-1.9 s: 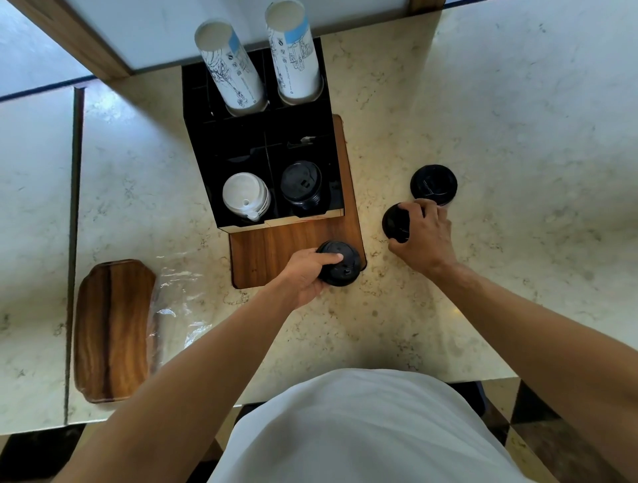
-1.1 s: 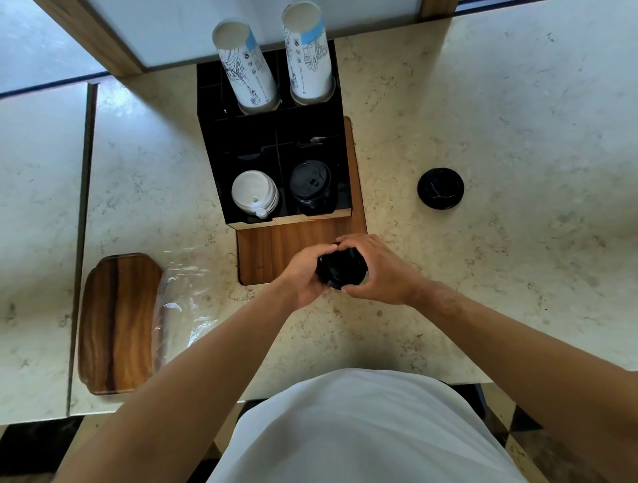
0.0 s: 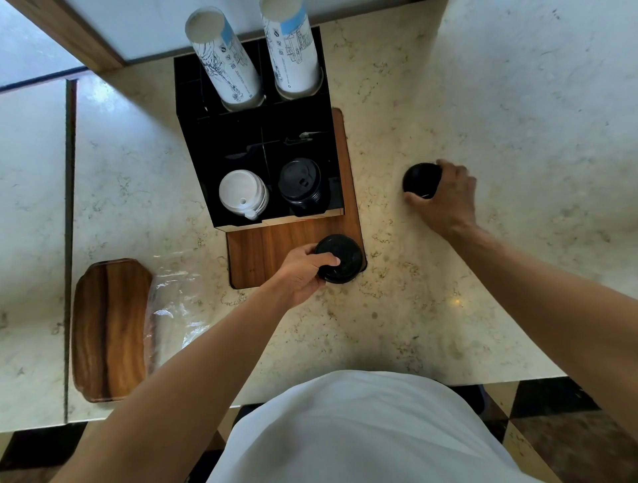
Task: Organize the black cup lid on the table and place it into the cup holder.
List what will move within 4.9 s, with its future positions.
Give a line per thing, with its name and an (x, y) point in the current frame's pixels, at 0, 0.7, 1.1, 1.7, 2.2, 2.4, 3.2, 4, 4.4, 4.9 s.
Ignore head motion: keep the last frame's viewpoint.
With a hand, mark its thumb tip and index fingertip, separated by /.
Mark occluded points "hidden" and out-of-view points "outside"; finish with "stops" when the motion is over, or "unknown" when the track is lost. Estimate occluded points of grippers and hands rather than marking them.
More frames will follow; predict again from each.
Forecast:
black cup lid: (423, 181) (331, 276) (321, 290) (317, 287) (310, 284) (309, 281) (298, 189) (289, 169) stops
left hand: (339, 263)/(334, 249) (327, 261)/(335, 259) (323, 292)/(324, 276) (318, 293)/(317, 270) (311, 291)/(308, 269) (309, 286)/(307, 266) (280, 199)/(275, 200) (275, 183)/(270, 192) (278, 185)/(272, 195) (277, 186)/(277, 192)
right hand: (406, 197)/(437, 164) (333, 305)/(323, 237) (327, 320)/(312, 250) (326, 296)/(328, 262) (322, 285)/(322, 263) (321, 279)/(318, 262) (316, 175)/(316, 174) (300, 150)/(308, 146) (300, 155)/(306, 158) (309, 160)/(314, 167)

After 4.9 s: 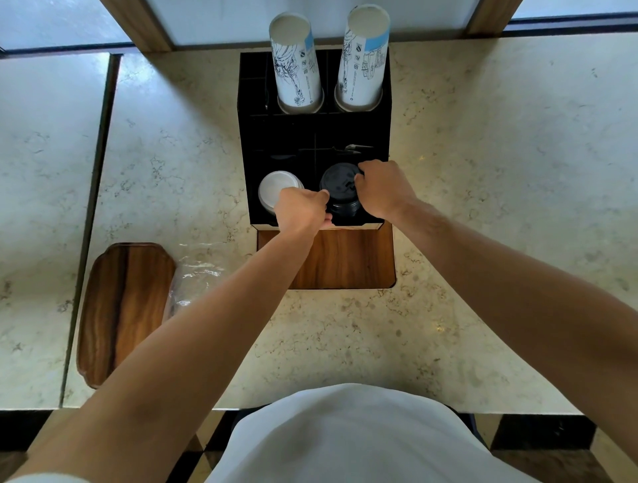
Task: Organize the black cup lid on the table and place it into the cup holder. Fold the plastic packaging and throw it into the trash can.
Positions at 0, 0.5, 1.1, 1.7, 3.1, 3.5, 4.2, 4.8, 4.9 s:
clear plastic packaging: (198, 276) (198, 276) (198, 276) (198, 276) (209, 315) (262, 290) (322, 280) (322, 250) (319, 249)
left hand: (323, 192)/(323, 199) (316, 190)/(318, 200) (301, 217)/(301, 216) (187, 285)/(195, 277) (176, 323)/(174, 321) (240, 302)/(225, 287) (293, 298)/(298, 298) (277, 308)/(287, 295) (278, 307)/(288, 294)
right hand: (361, 172)/(362, 179) (366, 177)/(366, 179) (341, 214)/(349, 186) (239, 309)/(242, 290) (213, 326)/(229, 319) (262, 303)/(284, 288) (348, 301)/(346, 294) (348, 308)/(335, 300) (345, 316)/(333, 300)

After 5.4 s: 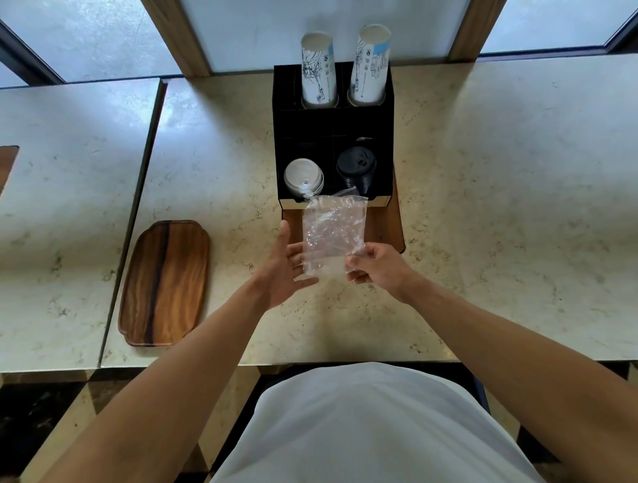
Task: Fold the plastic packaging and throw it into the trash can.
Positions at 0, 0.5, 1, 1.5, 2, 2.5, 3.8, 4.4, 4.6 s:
clear plastic packaging: (334, 233) (332, 250) (340, 251) (335, 243) (336, 241) (341, 242) (336, 259) (343, 281) (347, 279)
left hand: (295, 229)/(318, 249) (318, 249)/(313, 253) (320, 255)/(320, 257) (308, 266)/(319, 246) (305, 272)/(317, 250) (327, 280)/(326, 250) (327, 263)/(324, 258) (339, 272)/(340, 278) (337, 286)/(338, 284)
right hand: (346, 262)/(349, 263) (344, 250)/(342, 257) (353, 256)/(349, 255) (357, 252)/(346, 244) (360, 255)/(348, 239) (355, 260)/(348, 243) (349, 253)/(346, 257) (346, 269)/(345, 272) (345, 267)/(346, 262)

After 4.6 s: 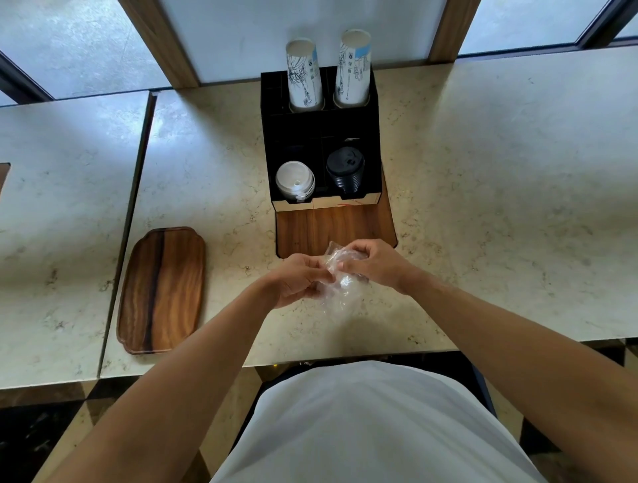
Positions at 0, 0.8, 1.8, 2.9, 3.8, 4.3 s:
clear plastic packaging: (342, 274) (334, 252) (344, 268) (536, 409) (471, 403) (449, 393)
left hand: (332, 282)/(333, 280) (318, 267)/(329, 251) (338, 276)/(332, 259) (539, 425)/(525, 390) (465, 396)/(471, 388) (453, 390)/(454, 379)
right hand: (339, 263)/(340, 258) (349, 251)/(337, 246) (358, 273)/(359, 258) (541, 423)/(547, 413) (469, 412)/(471, 412) (453, 400)/(453, 403)

